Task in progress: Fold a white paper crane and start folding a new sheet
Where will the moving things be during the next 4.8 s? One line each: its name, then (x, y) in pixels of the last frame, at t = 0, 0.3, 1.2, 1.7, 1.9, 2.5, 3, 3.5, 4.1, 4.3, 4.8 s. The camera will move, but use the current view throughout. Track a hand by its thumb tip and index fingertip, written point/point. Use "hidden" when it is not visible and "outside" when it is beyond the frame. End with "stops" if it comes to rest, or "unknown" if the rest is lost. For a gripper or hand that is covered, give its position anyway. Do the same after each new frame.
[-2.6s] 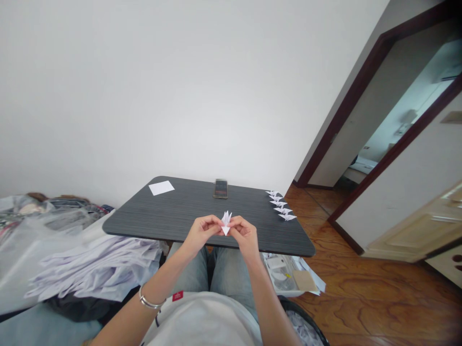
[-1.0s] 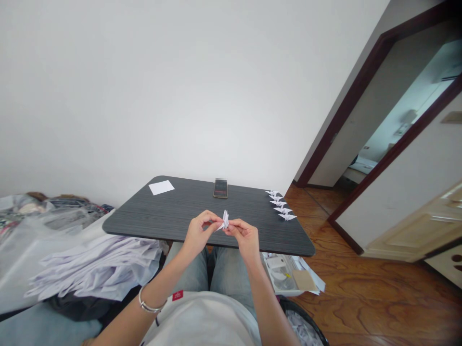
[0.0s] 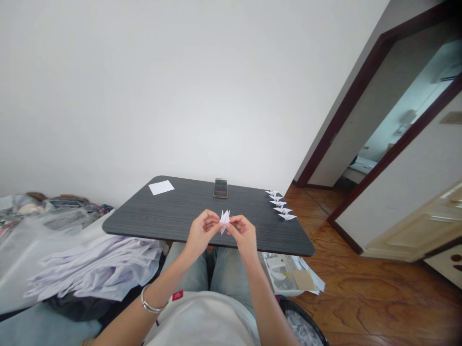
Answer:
left hand: (225, 224)/(220, 222) (224, 224)/(220, 223) (225, 225)/(225, 224) (225, 229)/(226, 227) (224, 226)/(226, 226) (224, 226)/(218, 222) (224, 226)/(219, 219) (222, 223)/(217, 217) (213, 214)/(216, 222) (220, 219)/(216, 228) (225, 223)/(219, 230)
right hand: (227, 224)/(229, 223) (226, 225)/(228, 222) (227, 226)/(226, 224) (228, 229)/(228, 228) (228, 228)/(227, 228) (227, 225)/(227, 223) (225, 225)/(227, 223) (227, 224)/(227, 224) (227, 225)/(226, 233) stops

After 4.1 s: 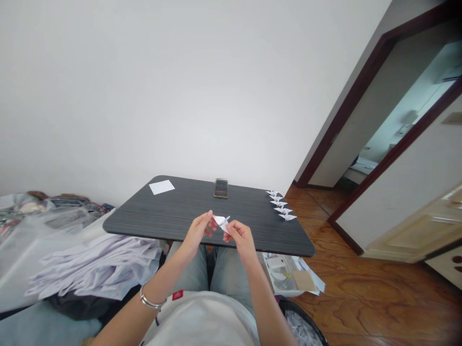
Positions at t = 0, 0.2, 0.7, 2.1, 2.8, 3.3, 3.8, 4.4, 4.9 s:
white paper crane: (222, 223) (222, 223) (223, 228) (226, 230) (230, 229) (229, 232) stops
left hand: (214, 213)/(216, 222) (220, 219)/(216, 228) (225, 223)/(219, 230) (225, 228)/(218, 237) (228, 236)/(228, 226) (228, 238)/(228, 225) (224, 235)/(222, 224) (225, 235)/(222, 223) (225, 239)/(223, 226)
right hand: (227, 224)/(226, 232) (228, 224)/(226, 231) (227, 224)/(227, 234) (231, 222)/(234, 234) (232, 222)/(232, 233) (229, 224)/(228, 233) (240, 220)/(239, 219) (234, 228)/(232, 226) (234, 232)/(231, 229)

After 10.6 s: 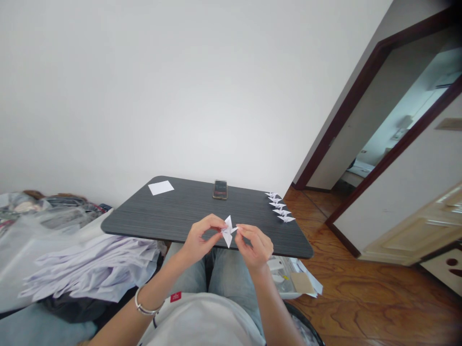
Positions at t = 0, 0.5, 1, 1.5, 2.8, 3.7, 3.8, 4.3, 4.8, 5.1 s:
right hand: (240, 232)/(235, 233) (240, 233)/(237, 230) (238, 231)/(236, 232) (236, 229)/(237, 230) (236, 228)/(238, 231) (244, 225)/(243, 219) (243, 225)/(240, 220) (239, 228)/(235, 226) stops

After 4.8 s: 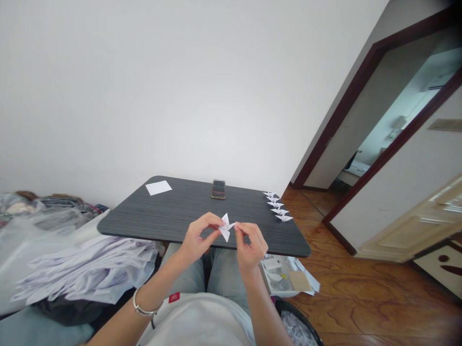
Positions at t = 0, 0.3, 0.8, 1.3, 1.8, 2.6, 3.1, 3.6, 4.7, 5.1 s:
right hand: (238, 229)/(234, 226) (237, 227)/(234, 229) (239, 228)/(236, 228) (239, 227)/(235, 228) (235, 228)/(235, 229) (234, 228)/(235, 229) (237, 225)/(238, 224) (235, 225)/(233, 225) (234, 221)/(231, 220) (233, 221)/(230, 228)

